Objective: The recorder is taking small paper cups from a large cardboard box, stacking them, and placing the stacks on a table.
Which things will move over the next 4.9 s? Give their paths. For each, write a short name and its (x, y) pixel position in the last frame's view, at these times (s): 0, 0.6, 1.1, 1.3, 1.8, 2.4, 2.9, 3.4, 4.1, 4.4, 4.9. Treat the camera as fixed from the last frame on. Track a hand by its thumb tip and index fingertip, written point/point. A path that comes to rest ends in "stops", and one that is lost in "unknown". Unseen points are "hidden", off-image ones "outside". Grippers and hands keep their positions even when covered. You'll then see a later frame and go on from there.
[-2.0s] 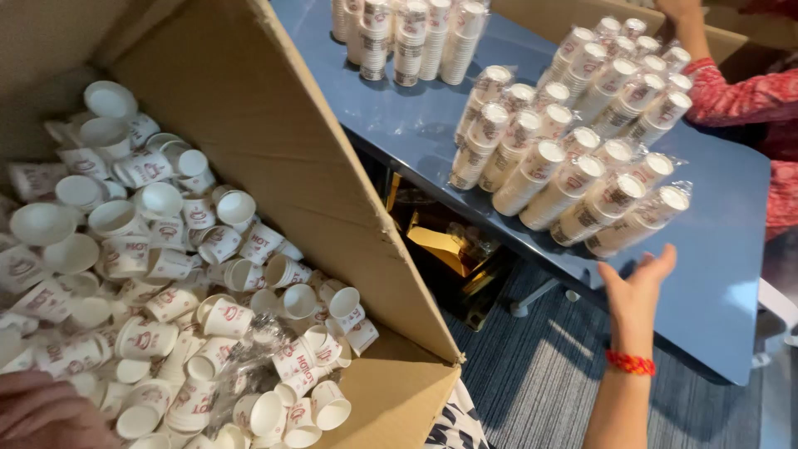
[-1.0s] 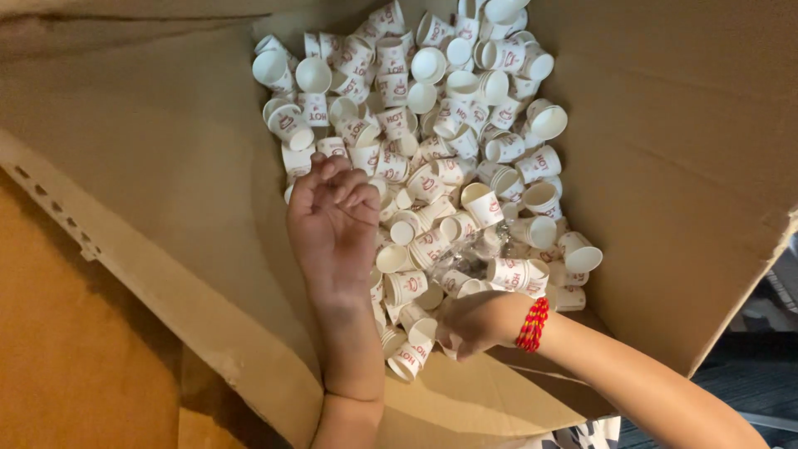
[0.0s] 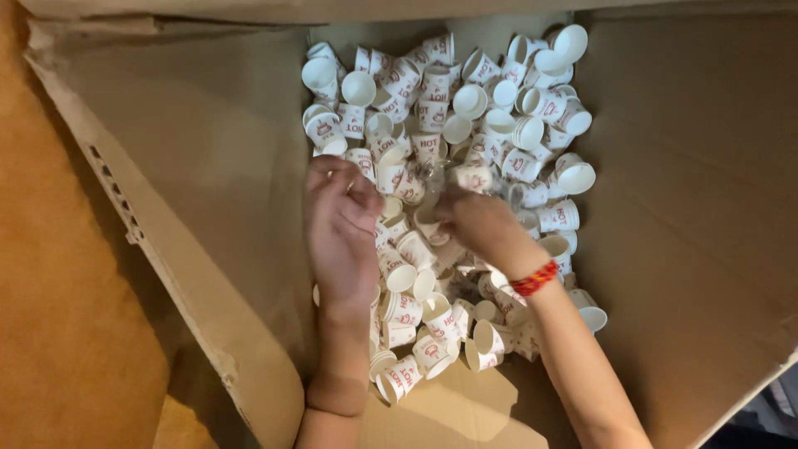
stack of white paper cups: (431, 224) (441, 186) (443, 179) (443, 174) (422, 162) (441, 175) (450, 176) (454, 182) (437, 165) (436, 156) (426, 153)
white paper cup with red print: hidden hidden hidden hidden hidden hidden (478, 188) (509, 156) hidden hidden hidden
left hand: (337, 177)/(340, 169) (461, 203)/(445, 162) (465, 191)/(445, 152) (465, 189)/(448, 148) (435, 168)/(423, 147) (445, 165)/(429, 156) (467, 171)/(468, 151) (476, 176)/(474, 164) (417, 149)/(434, 138) (427, 153)/(436, 131) (436, 156)/(420, 128)
right hand: (450, 232)/(444, 222) (649, 369)/(602, 353) unknown

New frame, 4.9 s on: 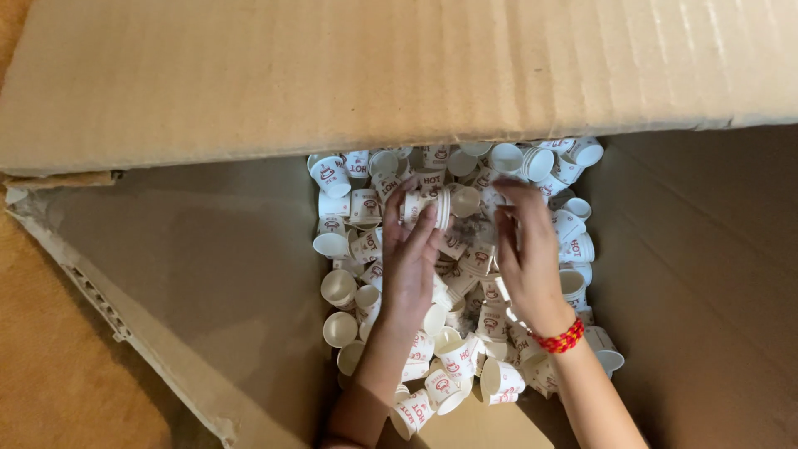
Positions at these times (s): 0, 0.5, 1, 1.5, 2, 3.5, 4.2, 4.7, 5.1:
stack of white paper cups: (426, 207) (418, 210) (441, 217) (440, 220) (431, 220) (432, 230) (429, 221) (418, 210) (427, 217)
white paper cup with red print: (496, 200) (480, 196) (462, 222) hidden hidden hidden hidden hidden hidden
left hand: (435, 212)/(420, 181) (411, 208)/(410, 187) (438, 218)/(427, 182) (434, 220)/(433, 191) (441, 226)/(421, 190) (436, 229)/(418, 198) (447, 233)/(424, 187) (432, 219)/(415, 179) (433, 217)/(426, 190)
right hand: (499, 227)/(489, 189) (501, 229)/(493, 205) (473, 247)/(468, 232) (542, 213)/(543, 203) (483, 232)/(482, 218) (527, 234)/(521, 205) (537, 245)/(538, 224) (478, 255)/(476, 206) (476, 236)/(494, 200)

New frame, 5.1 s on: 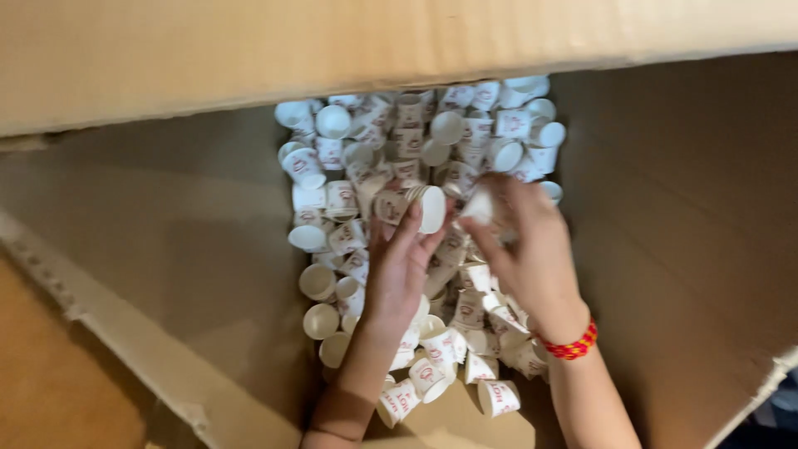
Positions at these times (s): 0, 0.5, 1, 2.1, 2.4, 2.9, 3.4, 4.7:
white paper cup with red print: hidden hidden hidden hidden hidden (517, 208) (509, 185) hidden
left hand: (418, 208)/(409, 180) (415, 210)/(414, 183) (405, 201)/(417, 180) (397, 208)/(414, 199) stops
right hand: (463, 227)/(480, 188) (448, 245)/(447, 221) (533, 207)/(540, 186) (511, 203)/(519, 180) (510, 220)/(521, 189) (510, 220)/(517, 191) (490, 206)/(496, 166) (485, 219)/(494, 194)

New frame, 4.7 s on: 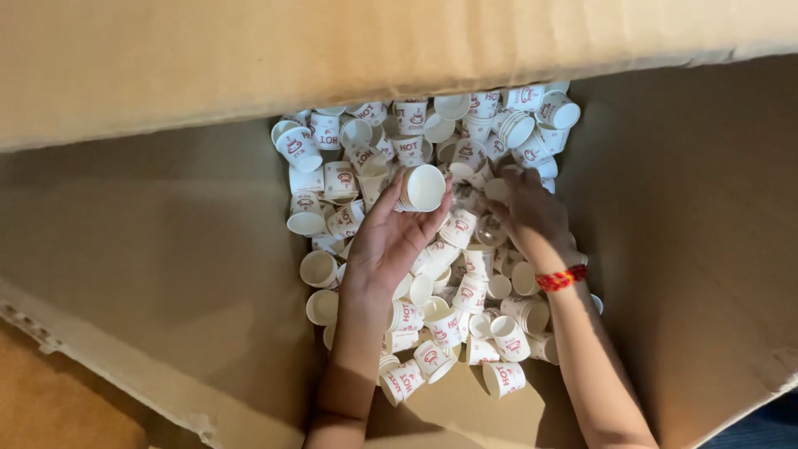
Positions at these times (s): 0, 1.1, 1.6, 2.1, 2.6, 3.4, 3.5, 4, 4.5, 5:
stack of white paper cups: (419, 188) (438, 193) (439, 193) (437, 191) (425, 188) (415, 180) stops
nested white paper cups: hidden hidden hidden hidden hidden (553, 220) (533, 190) (521, 157) hidden hidden
nested white paper cups: hidden hidden hidden hidden hidden hidden hidden hidden (500, 183) (506, 167)
left hand: (396, 179)/(417, 170) (409, 184)/(428, 169) (411, 183)/(436, 170) (409, 179)/(427, 170) (397, 178)/(416, 167) (387, 171)/(406, 161) (387, 172)/(407, 161) (387, 173)/(402, 161) stops
right hand: (491, 194)/(501, 168) (524, 335)/(487, 283) unknown

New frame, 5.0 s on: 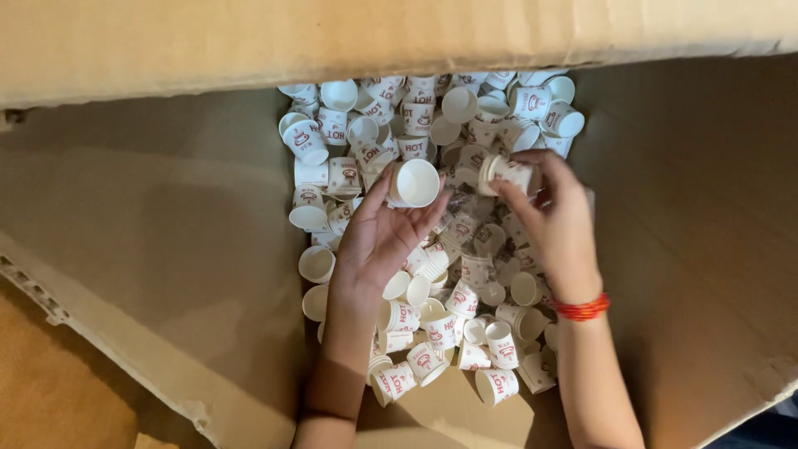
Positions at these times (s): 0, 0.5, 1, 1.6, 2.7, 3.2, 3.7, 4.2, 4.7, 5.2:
stack of white paper cups: (413, 183) (428, 186) (418, 185) (431, 193) (393, 178) (415, 180) (408, 176) (410, 181) (423, 184) (432, 183)
nested white paper cups: (506, 177) (480, 196) (536, 172) (466, 197) hidden hidden hidden hidden hidden hidden
white paper cup with red print: hidden hidden hidden hidden hidden (481, 183) (471, 197) (495, 172) (487, 181) hidden
left hand: (384, 173)/(400, 167) (401, 180)/(417, 165) (398, 179)/(411, 163) (416, 188)/(428, 176) (363, 171)/(381, 163) (388, 175)/(406, 164) (419, 182)/(383, 145) (419, 183)/(385, 154) (405, 179)/(420, 166) (403, 177)/(422, 167)
right hand: (504, 186)/(515, 158) (470, 206)/(490, 172) (534, 181)/(574, 145) (453, 221)/(470, 179) (441, 300)/(432, 291) (494, 188)/(501, 158) (467, 207)/(484, 179) (510, 187)/(544, 154) (480, 205)/(497, 201) (472, 198)/(479, 172)

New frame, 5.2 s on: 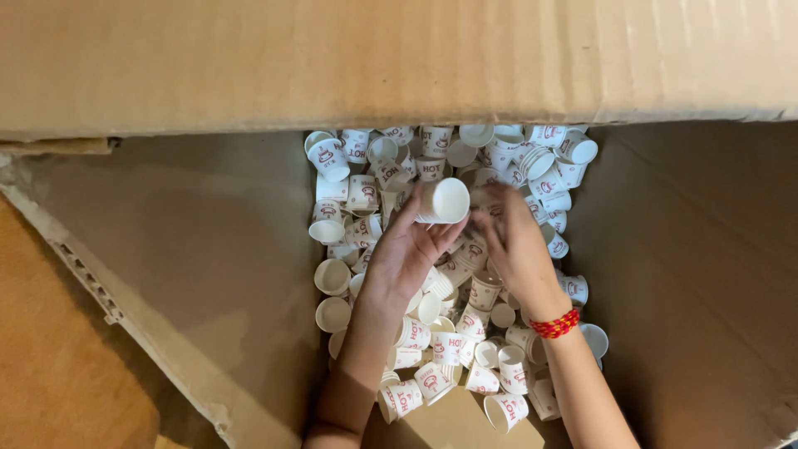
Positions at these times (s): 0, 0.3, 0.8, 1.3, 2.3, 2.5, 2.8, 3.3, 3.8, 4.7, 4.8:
stack of white paper cups: (443, 201) (441, 208) (440, 220) (439, 231) (437, 230) (435, 230) (432, 227) (436, 229) (435, 233) (445, 233) (455, 246)
white paper cup with red print: hidden hidden hidden (519, 207) (527, 200) (481, 210) (478, 218) (479, 218) (491, 242) hidden hidden
left hand: (415, 194)/(434, 185) (413, 196)/(432, 190) (453, 227)/(474, 202) (431, 202)/(453, 206) (429, 204)/(439, 207) (423, 205)/(435, 205) (420, 203)/(434, 204) (424, 201)/(437, 207) (411, 204)/(436, 209) (433, 227)/(451, 216) (435, 220)/(449, 212)
right hand: (481, 218)/(488, 192) (480, 226)/(491, 198) (437, 267)/(466, 185) (521, 215)/(529, 190) (525, 220)/(519, 175) (511, 231)/(495, 188) (505, 238)/(486, 213) (495, 240)/(485, 211) (477, 255)/(497, 212) (435, 271)/(441, 210) (452, 279)/(465, 195)

